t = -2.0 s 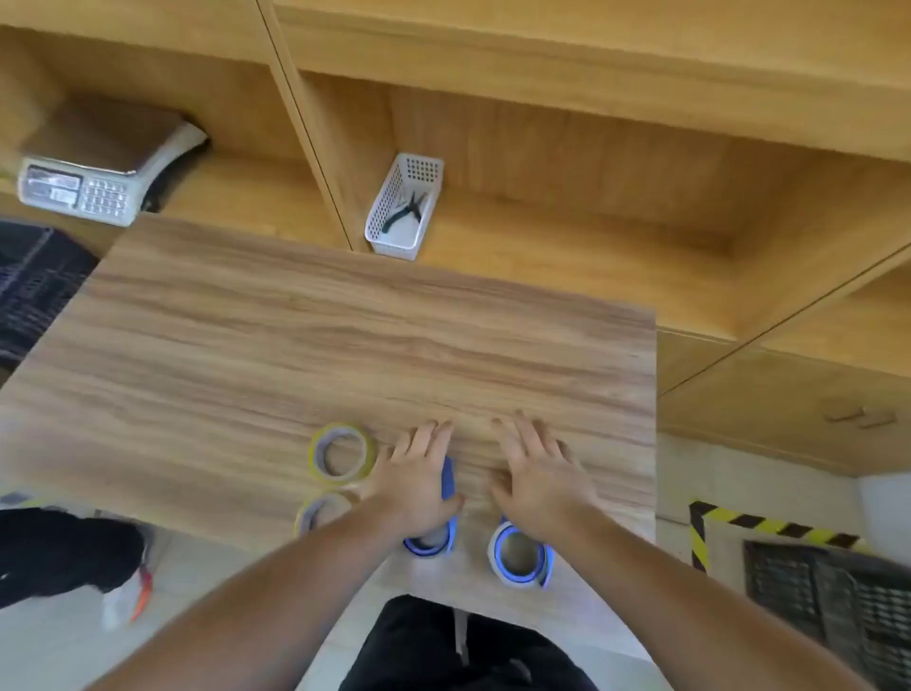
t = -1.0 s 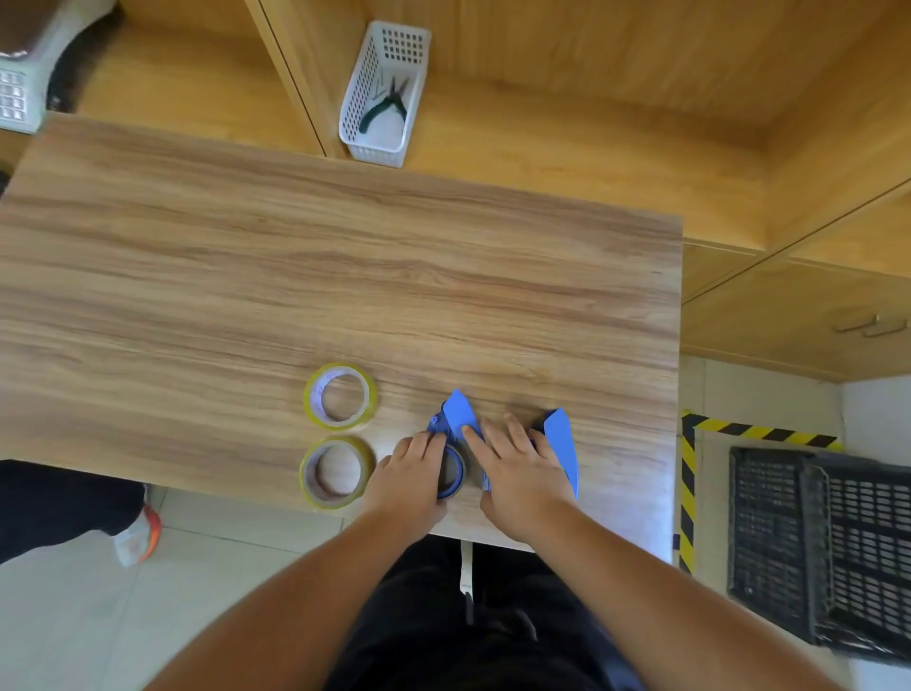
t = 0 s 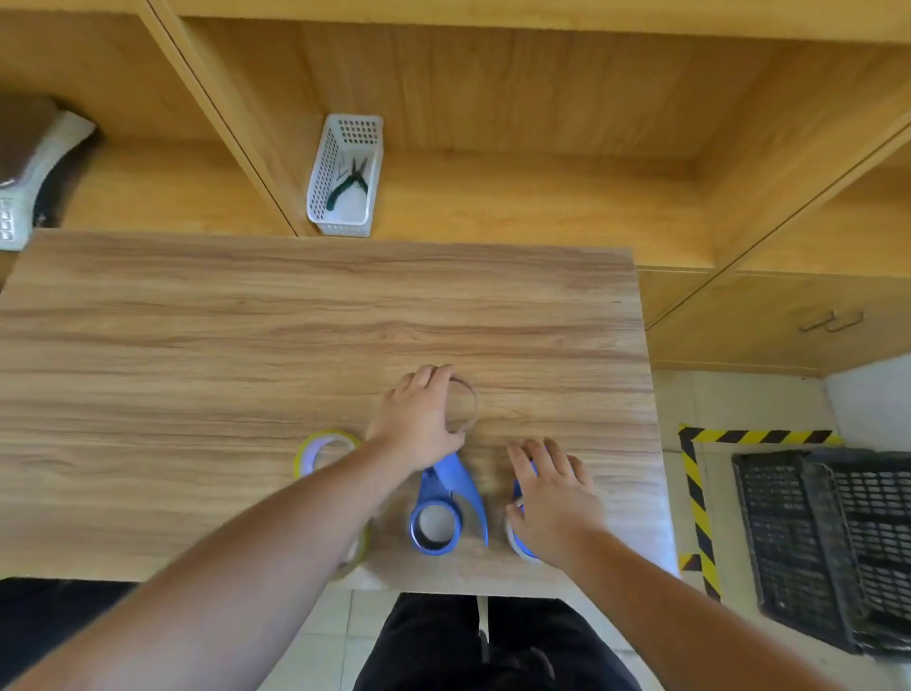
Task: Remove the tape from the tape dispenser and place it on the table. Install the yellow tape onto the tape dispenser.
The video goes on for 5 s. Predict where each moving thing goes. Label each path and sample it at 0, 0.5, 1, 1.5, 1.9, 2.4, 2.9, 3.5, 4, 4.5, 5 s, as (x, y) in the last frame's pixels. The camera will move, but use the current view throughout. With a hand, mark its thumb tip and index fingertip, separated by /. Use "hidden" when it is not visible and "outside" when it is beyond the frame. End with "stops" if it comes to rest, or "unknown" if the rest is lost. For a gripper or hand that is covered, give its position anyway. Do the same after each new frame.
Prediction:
blue tape dispenser: (521, 506) (521, 506) (521, 506) (553, 496) (567, 502) (568, 501) (560, 506) stops
thin clear tape roll with red print: (450, 405) (454, 380) stops
whitish clear tape roll: (524, 533) (524, 533) (524, 533) (546, 528) (551, 535) (567, 539) (577, 438) (571, 391) stops
yellow tape roll: (350, 550) (350, 550) (350, 550) (350, 550) (350, 550) (350, 550) (350, 550) (350, 550) (350, 550) (350, 550) (329, 538)
left hand: (463, 436)/(453, 376) (470, 404)/(454, 354) (494, 437)/(486, 367) (543, 554)/(528, 484) (543, 562)/(539, 490) (561, 567)/(558, 488) (582, 471)/(566, 392) (577, 419)/(562, 360) (567, 427)/(556, 362) (434, 503)/(411, 443) (364, 559)/(329, 502)
right hand: (511, 503)/(516, 445) (563, 510)/(577, 457) (572, 531)/(580, 473) (574, 542)/(563, 472) (608, 539)/(580, 472) (605, 538)/(580, 472) (628, 517)/(636, 451) (669, 560)/(676, 510) (637, 526)/(646, 475) (526, 501)/(527, 446) (489, 517)/(487, 464)

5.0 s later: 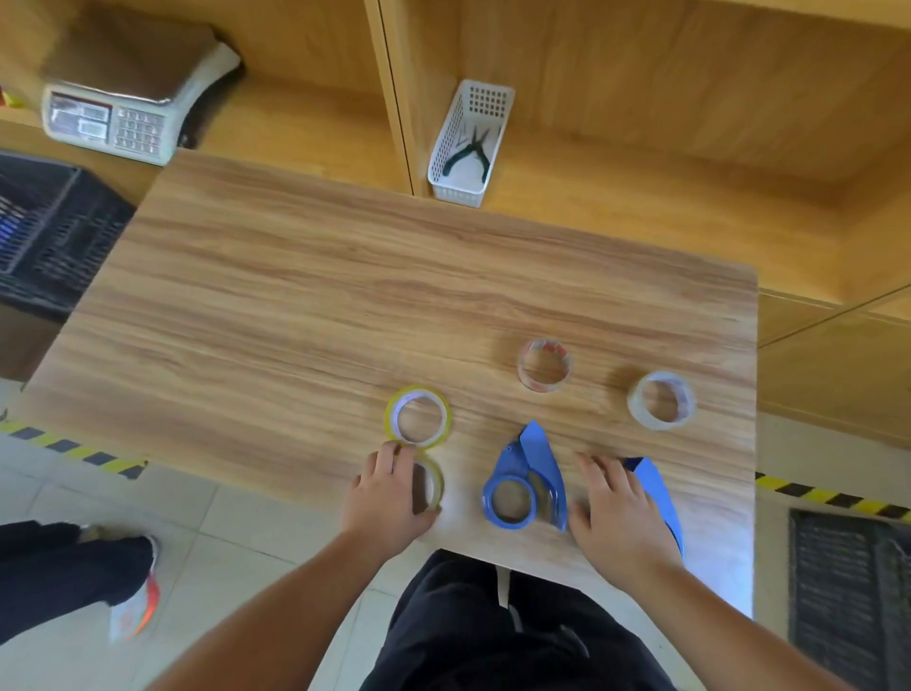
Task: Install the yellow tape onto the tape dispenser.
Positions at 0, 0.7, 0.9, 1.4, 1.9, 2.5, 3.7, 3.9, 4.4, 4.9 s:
blue tape dispenser: (652, 502) (652, 502) (652, 502) (652, 502) (652, 502) (652, 502) (656, 518) (685, 526) (716, 532) (750, 538)
yellow tape roll: (414, 484) (460, 512) (502, 517) (523, 505) (515, 500) stops
yellow tape roll: (419, 417) (419, 417) (419, 417) (419, 417) (419, 417) (419, 417) (575, 485) (628, 525) (654, 552) (648, 544)
left hand: (442, 512)/(415, 451) (464, 551)/(461, 468) (499, 556)/(506, 472) (511, 537)/(519, 454) (518, 537)/(509, 464) (485, 464)/(443, 407) (574, 534)/(569, 438) (636, 572)/(625, 474) (664, 597)/(638, 501) (655, 581)/(624, 494)
right hand: (579, 502)/(582, 450) (573, 518)/(567, 469) (579, 522)/(568, 472) (582, 522)/(573, 476) (582, 529)/(566, 477) (575, 521)/(566, 470) (653, 531)/(646, 484) (687, 550)/(684, 504) (706, 577)/(686, 526) (706, 580)/(687, 524)

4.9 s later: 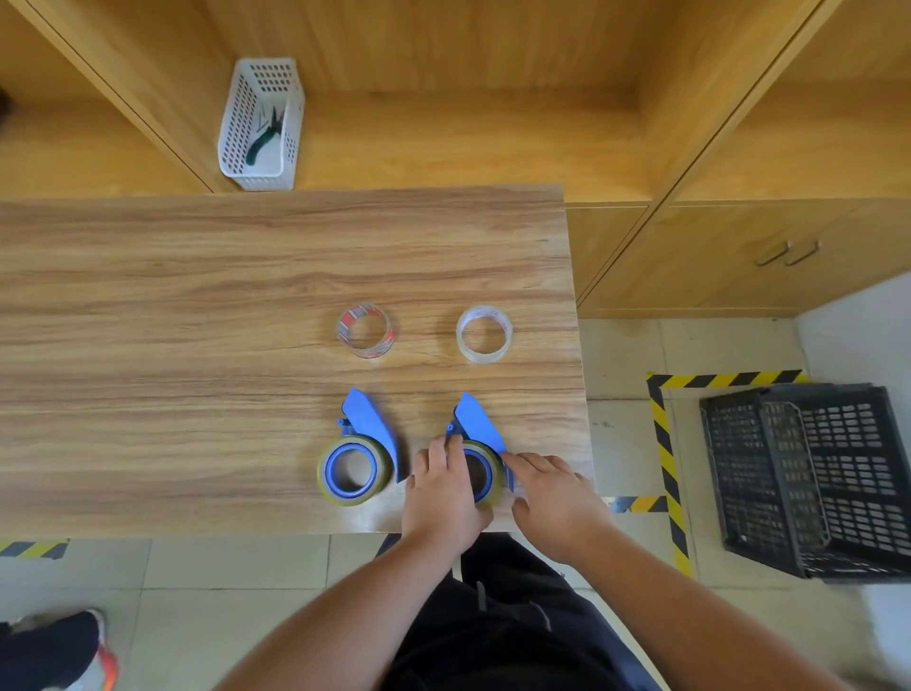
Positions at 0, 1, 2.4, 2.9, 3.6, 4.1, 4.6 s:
blue tape dispenser: (362, 440) (356, 441) (330, 371) (341, 362) (278, 400) (256, 451) (261, 430)
blue tape dispenser: (478, 443) (386, 439) stops
yellow tape roll: (353, 470) (352, 469) (326, 411) (336, 401) (295, 456) (289, 488) (289, 476)
yellow tape roll: (473, 473) (428, 481) stops
left hand: (489, 505)/(453, 433) (343, 463)/(318, 435) (296, 393)/(292, 381) (278, 392)/(275, 366) (239, 407)/(242, 417) (270, 398)/(279, 405) (270, 370)/(264, 377)
right hand: (520, 490)/(505, 444) (370, 450)/(390, 414) (343, 412)/(342, 380) (337, 393)/(344, 371) (287, 448)/(268, 443) (290, 484)/(265, 494) (293, 470)/(268, 471)

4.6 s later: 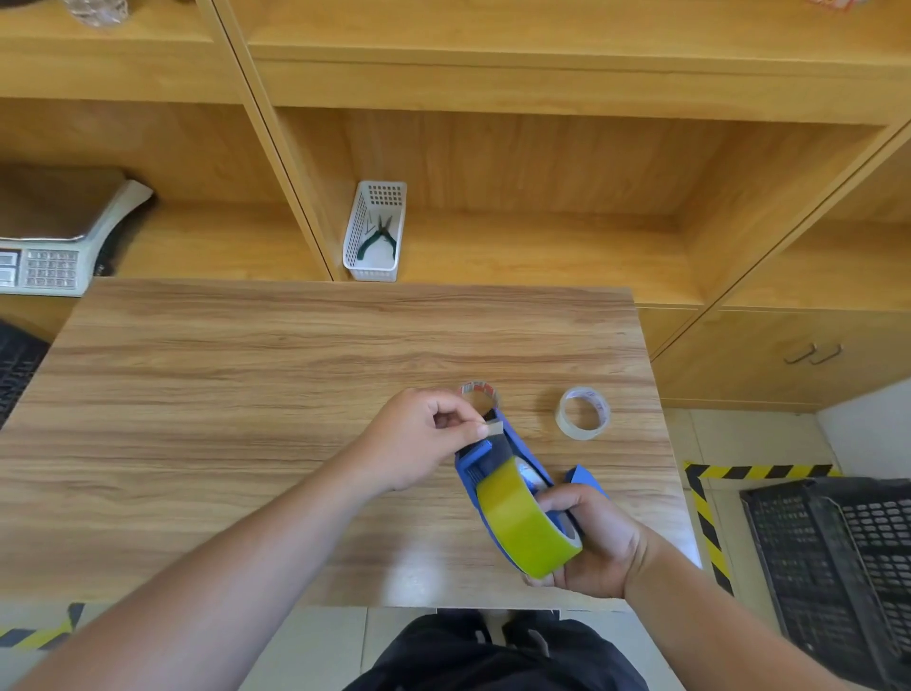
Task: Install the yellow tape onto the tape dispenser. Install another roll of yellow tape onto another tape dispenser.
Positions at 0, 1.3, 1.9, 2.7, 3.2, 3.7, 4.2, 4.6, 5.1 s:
blue tape dispenser: (504, 477) (492, 511) (465, 490) (462, 519) (452, 521) (469, 515) stops
blue tape dispenser: (585, 484) (585, 484) (585, 484) (585, 484) (585, 484) (585, 484) (585, 484) (606, 498) (634, 488)
yellow tape roll: (528, 519) (541, 576) (483, 553) (461, 554) stops
yellow tape roll: (582, 549) (582, 549) (582, 549) (582, 549) (582, 549) (582, 549) (582, 549) (588, 545) (613, 534)
left hand: (481, 429)/(480, 434) (476, 482)/(491, 485) (439, 450)/(482, 476) (427, 551)/(439, 546) (426, 550)/(435, 542) (432, 555)/(429, 538) (563, 529)/(540, 504) (580, 539)/(553, 515) (594, 525)/(578, 515)
right hand: (521, 516)/(492, 517) (527, 547)/(486, 539) (474, 548)/(451, 530) (477, 544)/(474, 529) (470, 542)/(473, 510) (486, 528)/(494, 487) (617, 519)/(632, 488) (605, 533)/(610, 494) (619, 529)/(623, 492)

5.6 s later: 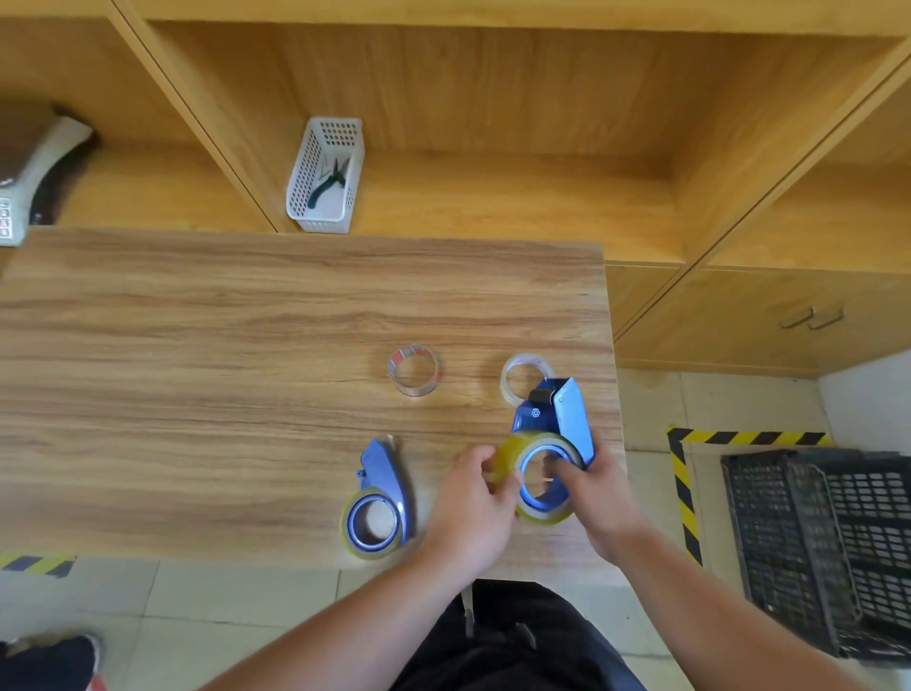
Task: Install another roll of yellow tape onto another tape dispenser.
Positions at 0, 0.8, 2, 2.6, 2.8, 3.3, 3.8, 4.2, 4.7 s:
blue tape dispenser: (552, 445) (517, 484) (493, 498) (492, 519) (498, 523) (498, 517) (509, 515) (512, 516) (496, 500)
yellow tape roll: (538, 477) (530, 537) (512, 552) (530, 589) (535, 590) (529, 581) (501, 558) (504, 545) (491, 528)
left hand: (520, 468)/(507, 454) (504, 489)/(503, 491) (475, 430)/(464, 440) (465, 440)/(459, 456) (467, 483)/(478, 481) (491, 489)/(499, 496) (441, 497)/(456, 510) (465, 532)/(472, 531) (464, 527)/(462, 519)
right hand: (552, 465)/(549, 441) (512, 522)/(488, 506) (495, 533)/(473, 518) (496, 567)/(471, 543) (485, 565)/(473, 554) (478, 552)/(465, 552) (504, 550)/(497, 526) (517, 534)/(520, 510) (508, 516)/(514, 484)

